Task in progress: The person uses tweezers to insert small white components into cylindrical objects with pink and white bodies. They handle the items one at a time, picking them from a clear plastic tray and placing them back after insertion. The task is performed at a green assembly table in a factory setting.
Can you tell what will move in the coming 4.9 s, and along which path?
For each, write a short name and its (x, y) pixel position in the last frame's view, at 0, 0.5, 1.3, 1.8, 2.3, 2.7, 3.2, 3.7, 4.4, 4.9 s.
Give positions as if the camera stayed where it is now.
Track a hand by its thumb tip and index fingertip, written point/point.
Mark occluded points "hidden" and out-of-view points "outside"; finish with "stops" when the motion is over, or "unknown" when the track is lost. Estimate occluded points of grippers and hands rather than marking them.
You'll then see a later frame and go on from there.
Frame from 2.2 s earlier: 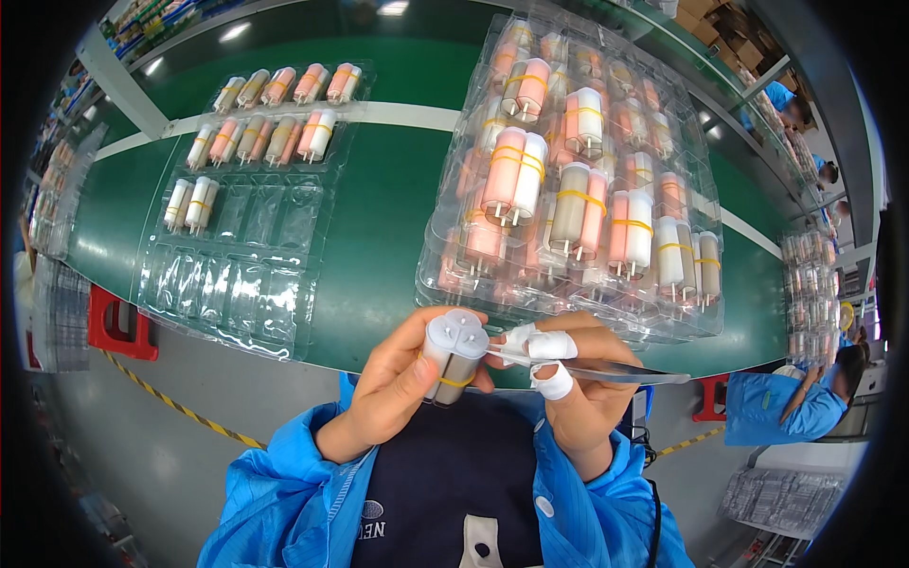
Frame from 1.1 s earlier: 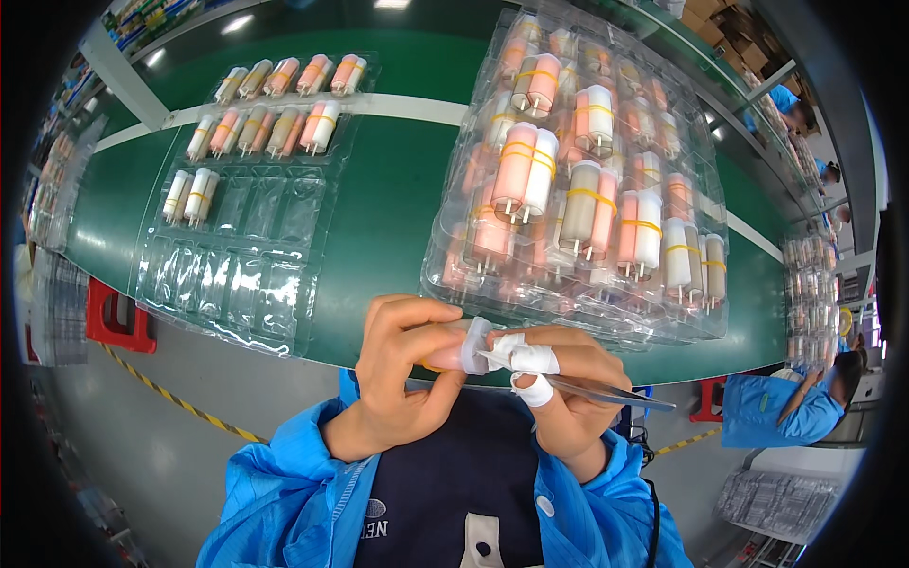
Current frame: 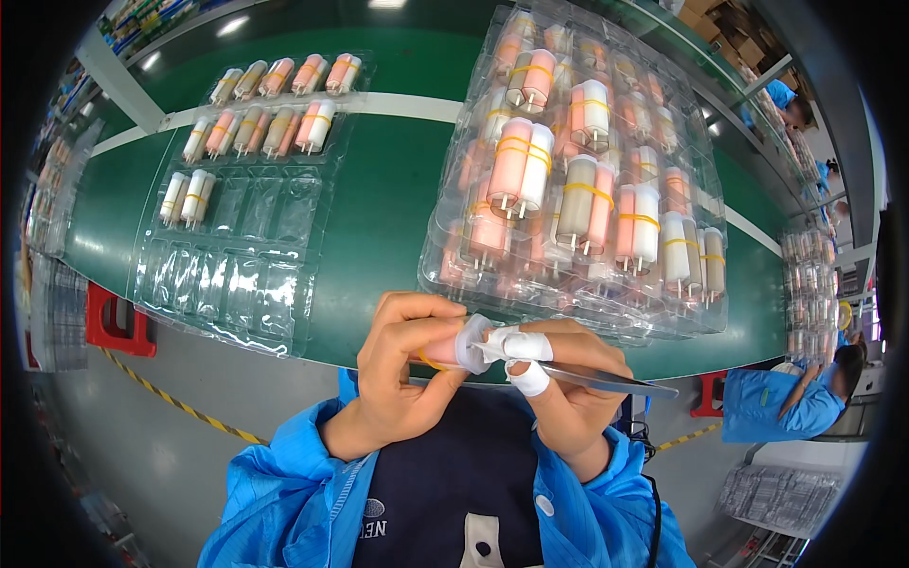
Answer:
rubber-banded bundle of pink, white and grey cylinders: (454, 346) (455, 346) (443, 346) (449, 350) (431, 366) (633, 119) (639, 116) (636, 135) stops
rubber-banded bundle of pink, white and grey cylinders: (197, 197) (197, 197) (197, 197) (197, 197) (197, 197) (197, 197) (197, 197) (197, 197) (204, 189) (284, 246)
metal tweezers: (579, 372) (580, 369) hidden hidden (667, 515) (727, 367) (699, 351) (687, 339) (688, 344) (721, 398)
left hand: (465, 358)/(452, 323) (461, 355)/(460, 327) (453, 383)/(439, 306) (439, 371)/(460, 306) (423, 394)/(427, 309) (648, 157)/(637, 95) (646, 164)/(643, 129) (437, 167)/(448, 113) (214, 201)/(191, 198) (278, 273)/(277, 220)
right hand: (507, 368)/(514, 342) (506, 365)/(507, 339) (476, 534)/(503, 512) (491, 541)/(519, 525) (573, 506)/(585, 484) (724, 352)/(719, 336) (690, 335)/(690, 325) (665, 326)/(667, 322) (661, 330)/(670, 320) (708, 380)/(707, 358)

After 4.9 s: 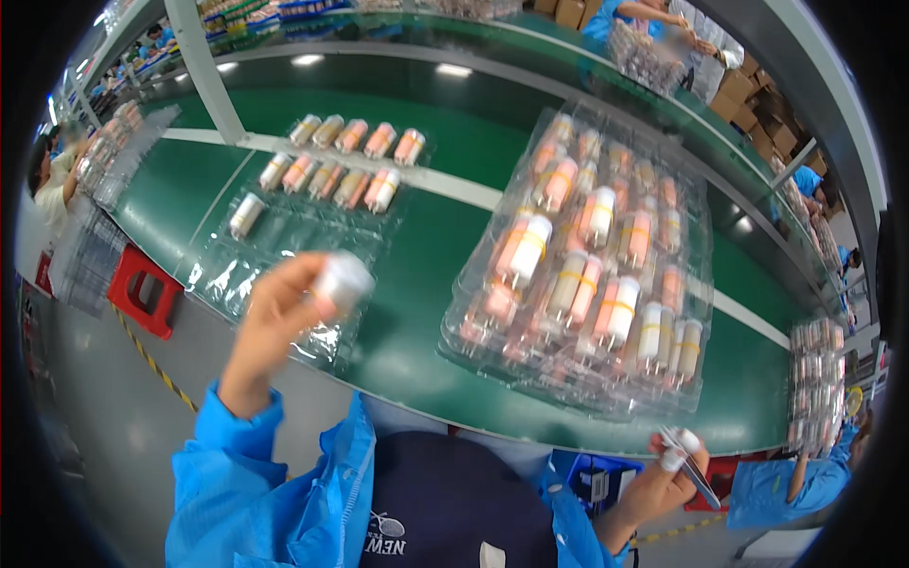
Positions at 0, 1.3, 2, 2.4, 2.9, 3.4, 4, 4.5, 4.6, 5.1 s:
rubber-banded bundle of pink, white and grey cylinders: (338, 284) (457, 439) (456, 440) (456, 443) (456, 438) (455, 438) (461, 427) stops
metal tweezers: (690, 467) (562, 448) (560, 445) (559, 444) (562, 438) stops
left hand: (329, 304)/(333, 262) (453, 442)/(489, 423) (449, 441)/(485, 429) (450, 443)/(487, 429) (453, 438)/(490, 426) (463, 444)/(486, 429) (461, 433)/(491, 411) (464, 433)/(494, 409) stops
right hand: (678, 450)/(681, 432) (502, 450)/(511, 421) (501, 447)/(508, 421) (505, 446)/(509, 425) (506, 439)/(508, 421) (500, 444)/(498, 426) (521, 439)/(525, 417) (509, 438)/(514, 416) stops

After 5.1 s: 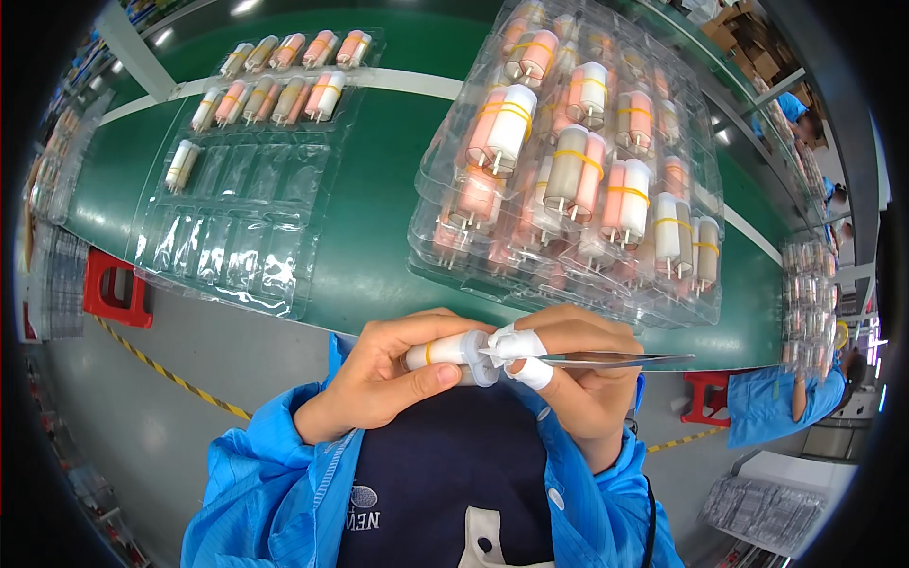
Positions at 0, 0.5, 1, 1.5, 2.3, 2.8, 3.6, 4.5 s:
rubber-banded bundle of pink, white and grey cylinders: (454, 359) (459, 344) (457, 341) (457, 338) (453, 331) (453, 333) (462, 336) (468, 349)
metal tweezers: (587, 359) (613, 344) (586, 376) (591, 360) (581, 352) (582, 357) (614, 349) (591, 350)
left hand: (463, 372)/(490, 334) (475, 369)/(486, 311) (476, 370)/(485, 307) (471, 366)/(485, 304) (469, 359)/(480, 298) (470, 360)/(483, 299) (469, 367)/(478, 300) (473, 379)/(490, 313)
right hand: (511, 368)/(512, 342) (547, 355)/(553, 321) (514, 378)/(523, 337) (520, 359)/(530, 327) (514, 349)/(518, 323) (513, 354)/(518, 331) (542, 358)/(553, 320) (529, 353)/(540, 317)

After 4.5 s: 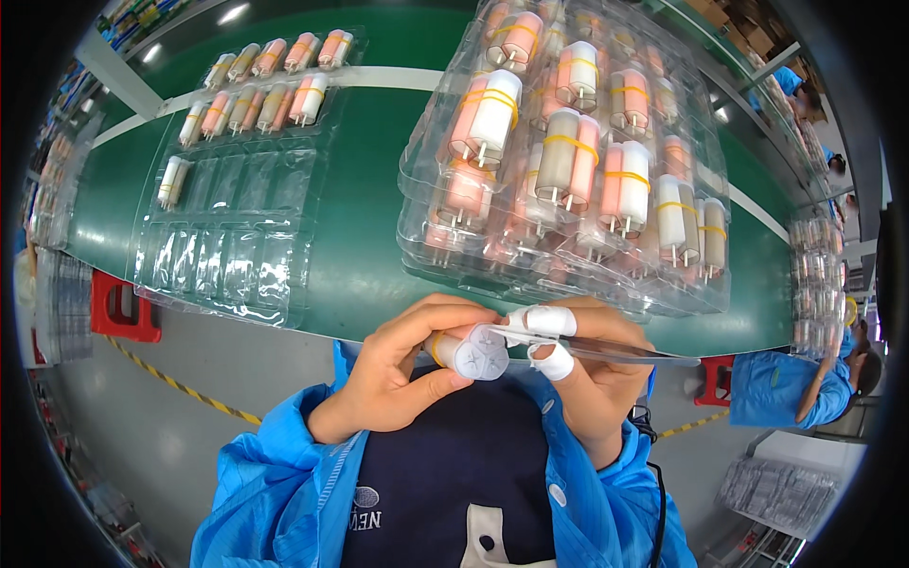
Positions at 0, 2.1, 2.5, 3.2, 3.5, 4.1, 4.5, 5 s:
rubber-banded bundle of pink, white and grey cylinders: (467, 351) hidden (457, 348) (457, 339) (454, 341) (449, 340) (444, 337) (453, 332)
right hand: (529, 354)/(538, 316) (511, 349)/(512, 322) (512, 347)/(513, 321) (508, 343)/(511, 320) (501, 344)/(501, 321) (527, 363)/(531, 330) (519, 351)/(527, 313) (506, 347)/(517, 314)

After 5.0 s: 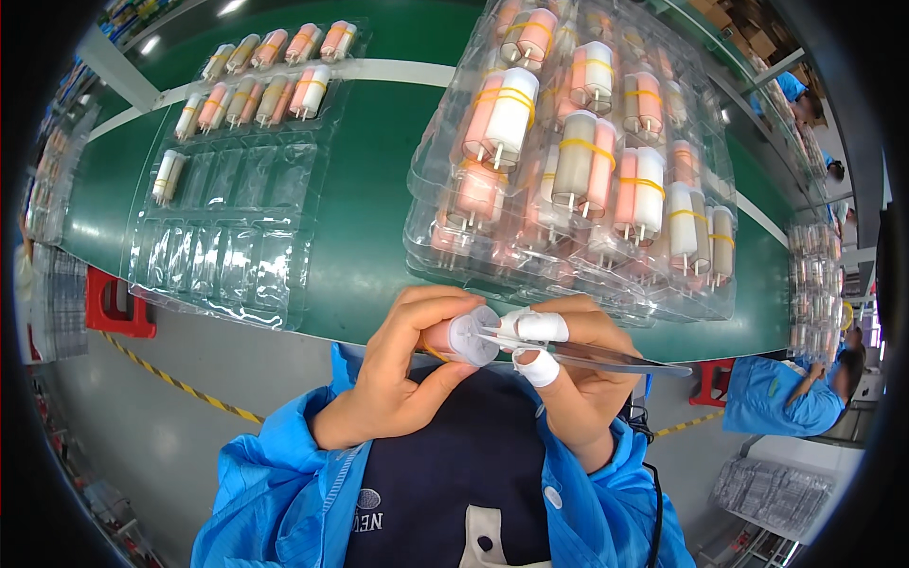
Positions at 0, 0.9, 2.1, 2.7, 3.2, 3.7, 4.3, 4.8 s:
right hand: (515, 355)/(527, 321) (503, 353)/(509, 323) (502, 349)/(506, 322) (499, 344)/(501, 320) (512, 367)/(520, 326) (506, 365)/(515, 328) (511, 361)/(518, 324) (511, 347)/(521, 314)

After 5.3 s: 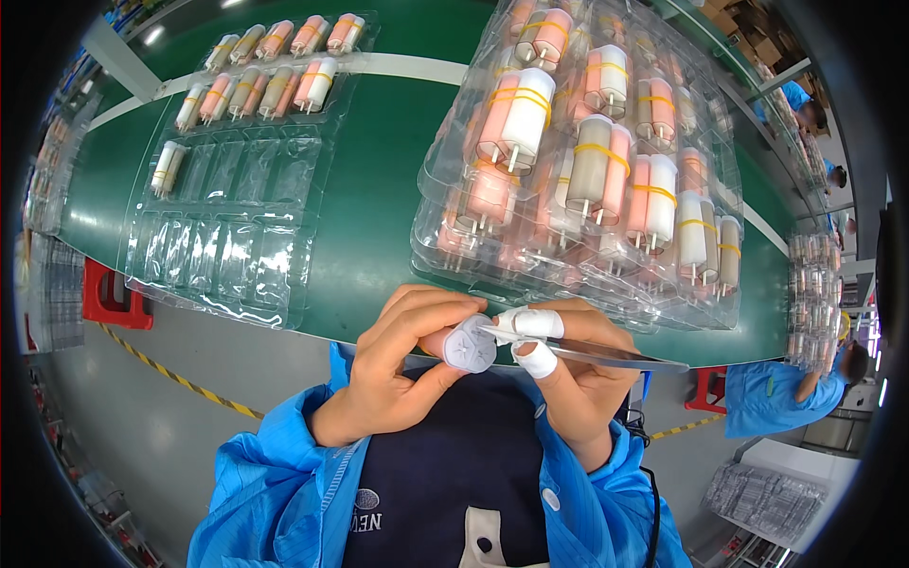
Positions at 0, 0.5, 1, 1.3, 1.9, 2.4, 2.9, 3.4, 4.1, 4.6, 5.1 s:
metal tweezers: (587, 349) (585, 351) (585, 348) (585, 348) (585, 338) (591, 362) (597, 348) (584, 358) (582, 350) (589, 344) (616, 348)
left hand: (471, 363)/(469, 306) (468, 361)/(469, 305) (466, 359)/(471, 305) (469, 362)/(470, 304) (469, 365)/(475, 303) (466, 381)/(464, 303) (471, 366)/(465, 300) (474, 364)/(461, 310) (474, 360)/(467, 309) (474, 358)/(478, 314) (465, 374)/(454, 296)
right hand: (515, 351)/(523, 319) (516, 351)/(526, 324) (516, 347)/(526, 319) (515, 346)/(521, 321) (514, 339)/(516, 317) (520, 369)/(527, 332) (532, 354)/(550, 309) (512, 359)/(523, 323) (514, 348)/(518, 321) (510, 346)/(513, 327) (560, 352)/(568, 316)

